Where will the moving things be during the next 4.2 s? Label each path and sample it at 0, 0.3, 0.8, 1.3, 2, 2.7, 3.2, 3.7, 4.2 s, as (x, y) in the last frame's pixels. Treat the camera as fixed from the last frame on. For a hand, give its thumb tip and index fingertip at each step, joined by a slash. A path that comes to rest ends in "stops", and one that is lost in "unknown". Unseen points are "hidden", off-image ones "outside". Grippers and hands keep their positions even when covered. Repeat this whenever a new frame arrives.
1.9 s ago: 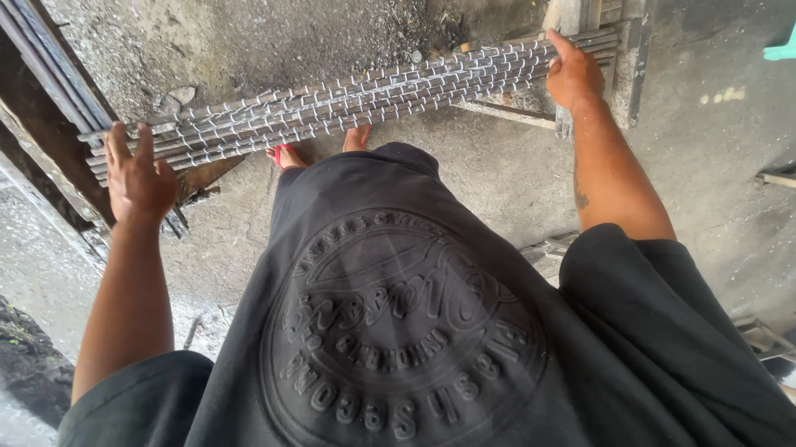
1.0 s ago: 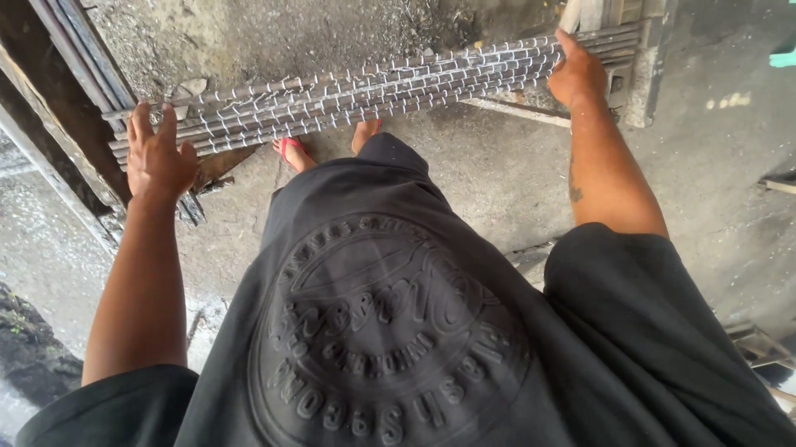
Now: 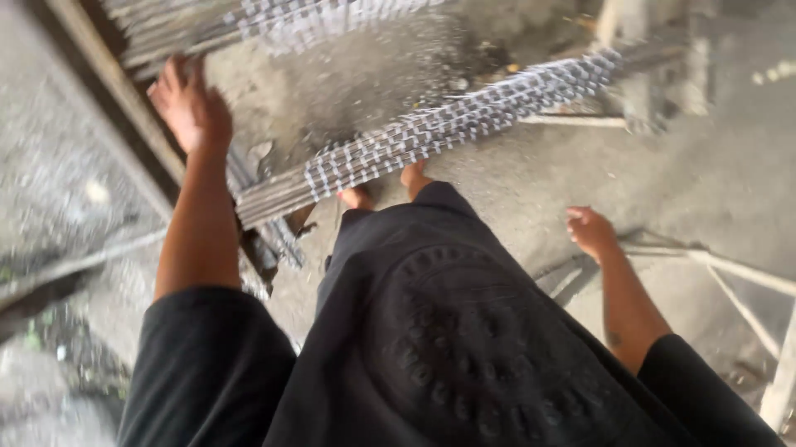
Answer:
thin rod with white strings: (330, 7) (330, 7) (430, 73) (410, 112) (385, 119) (389, 121) (393, 121) (398, 119) (405, 113)
left hand: (214, 95)/(203, 59) (209, 85)/(205, 70) (246, 137)/(255, 134) (267, 174)/(273, 154) (280, 200)/(269, 159) (284, 195)/(269, 160) (282, 200)/(270, 161) (271, 201)/(275, 157) (282, 203)/(272, 158)
right hand: (573, 221)/(567, 213) (541, 260)/(538, 255) (508, 190)/(506, 179) (386, 173)/(371, 163) (330, 147)/(319, 123) (329, 155)/(310, 133) (340, 147)/(328, 121) (343, 145)/(330, 121) (377, 129)/(380, 106)

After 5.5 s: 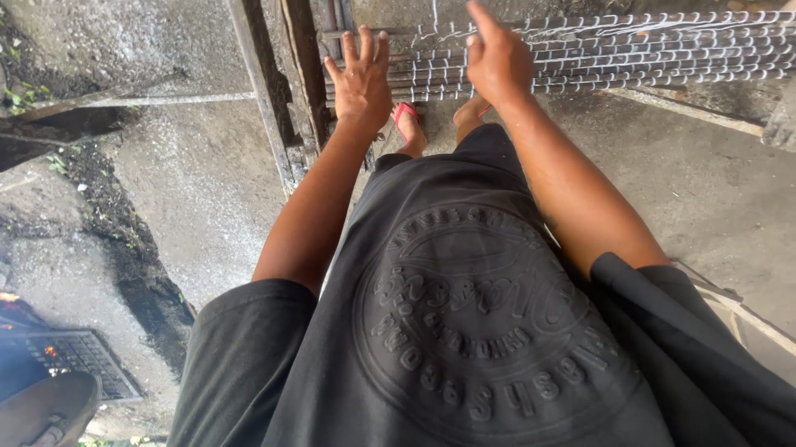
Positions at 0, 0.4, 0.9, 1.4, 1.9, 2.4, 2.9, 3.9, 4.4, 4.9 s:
thin rod with white strings: (575, 24) (576, 19) (577, 24) (584, 24) (585, 23) (584, 23) (584, 24) (587, 23) (589, 23) (604, 23)
left hand: (373, 88)/(382, 31) (374, 93)/(378, 30) (349, 85)/(377, 33) (375, 92)/(380, 32) (372, 90)/(380, 31) (373, 90)/(380, 32) (372, 91)/(380, 32) (372, 91)/(379, 31) (369, 91)/(380, 31) (376, 91)/(382, 33)
right hand: (474, 38)/(472, 0) (524, 34)/outside (522, 42)/(530, 3) (529, 48)/(533, 12) (549, 46)/(552, 9) (555, 40)/(560, 1) (553, 46)/(555, 9) (580, 42)/(582, 8) (615, 45)/(623, 6) (626, 36)/(633, 1)

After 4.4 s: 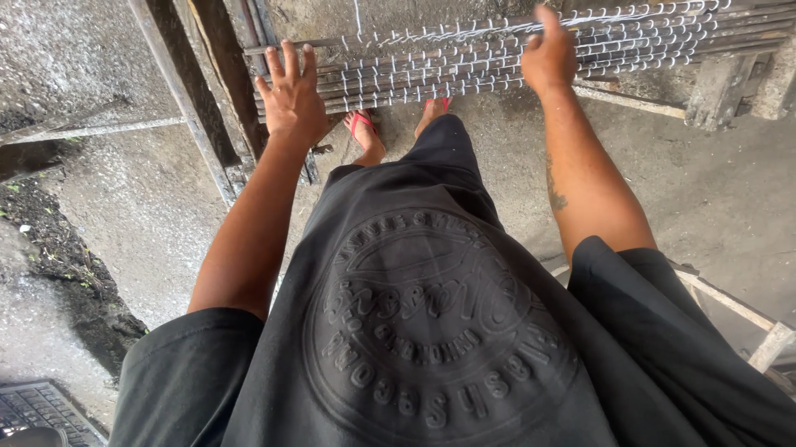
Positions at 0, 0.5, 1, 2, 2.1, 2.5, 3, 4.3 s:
thin rod with white strings: (507, 24) (522, 23) stops
left hand: (303, 104)/(307, 44) (309, 104)/(308, 46) (320, 113)/(314, 53) stops
right hand: (539, 43)/(541, 6) (547, 34)/(549, 1) (543, 38)/(543, 5) (562, 44)/(557, 13) (572, 35)/(575, 2) (567, 37)/(567, 6) (562, 43)/(560, 14) (617, 31)/outside

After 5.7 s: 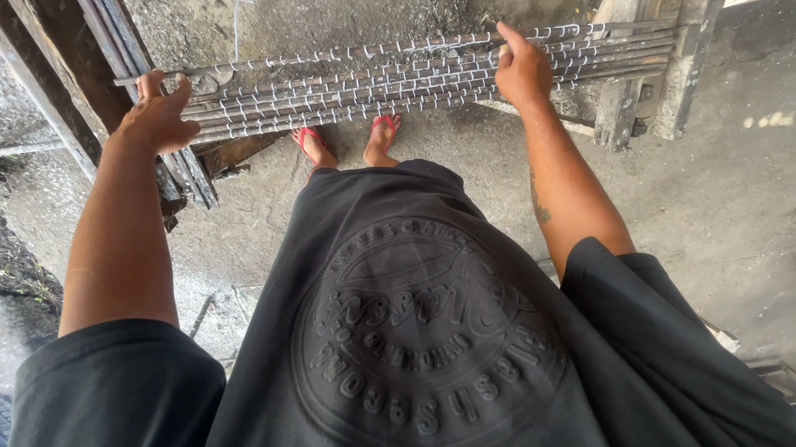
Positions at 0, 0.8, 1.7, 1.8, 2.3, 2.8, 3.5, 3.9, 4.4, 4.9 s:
right hand: (506, 54)/(502, 24) (529, 49)/(530, 15) (528, 59)/(522, 26) (530, 53)/(528, 18) (544, 48)/(545, 13) (544, 56)/(539, 22) (566, 47)/(573, 10) (582, 48)/(590, 7) (593, 50)/(602, 10) (613, 49)/(621, 9)

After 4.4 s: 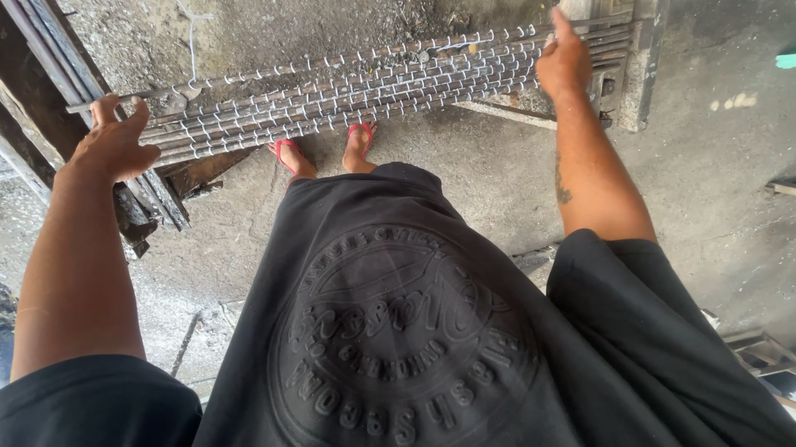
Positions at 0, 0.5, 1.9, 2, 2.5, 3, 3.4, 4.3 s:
thin rod with white strings: (352, 57) (349, 57) (347, 59) (345, 58) (370, 68) (362, 80) stops
left hand: (147, 158)/(147, 102) (146, 158)/(146, 103) (146, 158)/(146, 103) (143, 158)/(142, 101) (160, 147)/(155, 112) (90, 102)/(65, 62) outside (88, 36)/(91, 29)
right hand: (553, 48)/(559, 8) (572, 46)/(576, 7) (566, 47)/(557, 10) (570, 50)/(563, 10) (549, 26)/(547, 0) (187, 51)/(174, 30) (208, 54)/(209, 50) (343, 123)/(336, 110)

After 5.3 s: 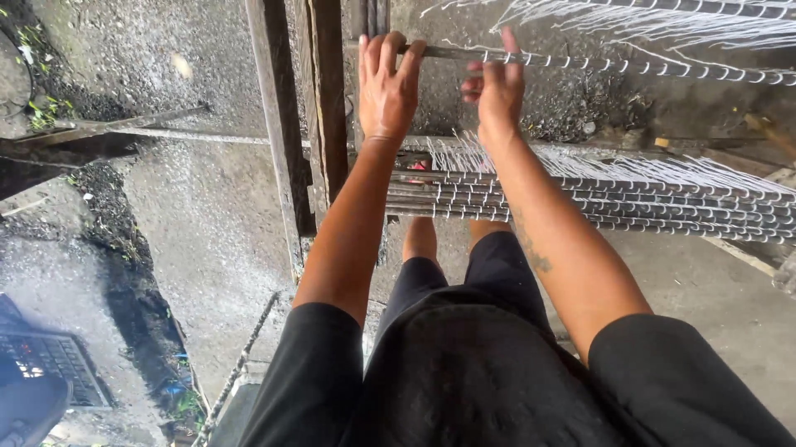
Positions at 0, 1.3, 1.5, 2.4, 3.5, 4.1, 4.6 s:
thin rod with white strings: (622, 66) (629, 73) (611, 73) (591, 74) (611, 75) (596, 73) (599, 78)
left hand: (398, 70)/(419, 42) (397, 73)/(420, 40) (401, 71)/(419, 45) (417, 62)/(420, 45) stops
right hand: (488, 58)/(510, 29) (459, 71)/(451, 99) (448, 66)/(444, 91) (485, 78)/(479, 96) (559, 94)/(561, 86) (521, 77)/(506, 95) (521, 74)/(512, 78)

